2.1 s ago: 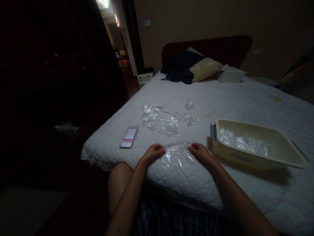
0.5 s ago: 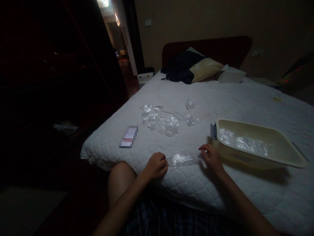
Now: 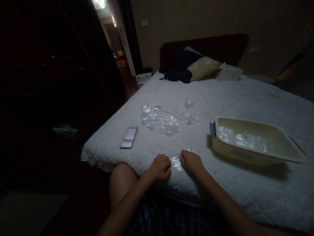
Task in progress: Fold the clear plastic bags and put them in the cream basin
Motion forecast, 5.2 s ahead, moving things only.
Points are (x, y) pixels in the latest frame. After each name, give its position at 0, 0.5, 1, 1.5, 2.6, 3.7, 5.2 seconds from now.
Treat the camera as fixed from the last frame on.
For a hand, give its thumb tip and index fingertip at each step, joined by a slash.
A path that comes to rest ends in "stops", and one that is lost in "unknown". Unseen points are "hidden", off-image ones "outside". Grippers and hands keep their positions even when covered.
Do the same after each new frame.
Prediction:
clear plastic bag: (177, 163) (178, 160) (181, 159) (178, 157) (180, 146) (179, 147) (212, 133)
left hand: (169, 170)/(169, 168) (165, 168)/(169, 168) (173, 160)/(178, 159) (172, 161)/(176, 157) (176, 150)/(174, 154) (173, 153)/(178, 149) (163, 143)/(165, 144)
right hand: (182, 156)/(183, 156) (190, 147)/(192, 152) (186, 171)/(183, 168) (186, 160)/(181, 157) (185, 154)/(184, 149) (182, 153)/(179, 149) (219, 131)/(219, 133)

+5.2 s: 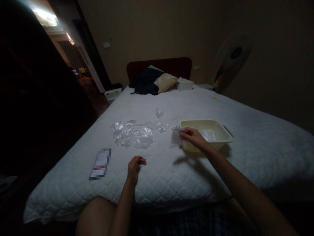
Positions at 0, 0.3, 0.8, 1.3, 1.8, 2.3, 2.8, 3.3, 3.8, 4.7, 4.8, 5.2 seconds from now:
clear plastic bag: (177, 136) (209, 121) (201, 127) (190, 133) (192, 129) (188, 133) hidden hidden hidden hidden hidden hidden
clear plastic bag: hidden hidden hidden hidden hidden hidden (144, 137) (141, 139) (142, 140) (155, 144) stops
left hand: (139, 158)/(142, 158) (140, 158)/(142, 158) (141, 158)/(142, 158) (140, 158)/(142, 158) (140, 157)/(142, 158) (140, 157)/(142, 158) (140, 157)/(143, 158) (140, 156)/(143, 159) (145, 155)/(147, 159) (142, 143)/(140, 139) (141, 144)/(139, 140) (151, 147)/(150, 144)
right hand: (181, 134)/(181, 135) (211, 119)/(211, 120) (202, 126)/(204, 126) (188, 131)/(189, 126) (190, 122)/(192, 119) (187, 132)/(184, 130) (160, 146)/(158, 145) (149, 145)/(146, 144) (153, 144)/(150, 142) (161, 145)/(161, 144) stops

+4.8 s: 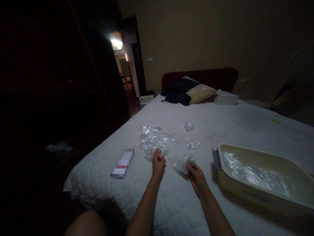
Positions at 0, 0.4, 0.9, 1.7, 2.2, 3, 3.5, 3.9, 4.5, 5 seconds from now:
clear plastic bag: (183, 165) (182, 165) (180, 173) (178, 174) (175, 173) (179, 178) (179, 172) (181, 177) (180, 190) (178, 191)
left hand: (163, 156)/(162, 151) (174, 164)/(174, 160) (170, 169)/(169, 170) (176, 170)/(175, 172) (174, 167)/(171, 173) (177, 170)/(175, 170) (172, 168)/(173, 169) (161, 162)/(168, 168) (177, 175)/(176, 170) (167, 165)/(167, 167)
right hand: (188, 166)/(188, 164) (186, 166)/(186, 164) (193, 165)/(194, 163) (186, 167)/(186, 165) (183, 170)/(182, 170) (182, 173)/(181, 170) (187, 167)/(186, 165) (190, 168)/(190, 165) (185, 170)/(184, 167) (184, 171)/(184, 175)

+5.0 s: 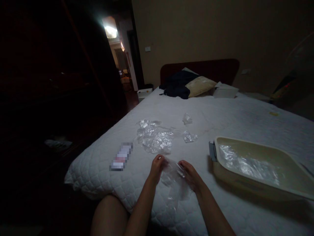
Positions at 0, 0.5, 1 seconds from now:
right hand: (181, 163)/(181, 166) (192, 158)/(184, 158) (180, 171)/(181, 166)

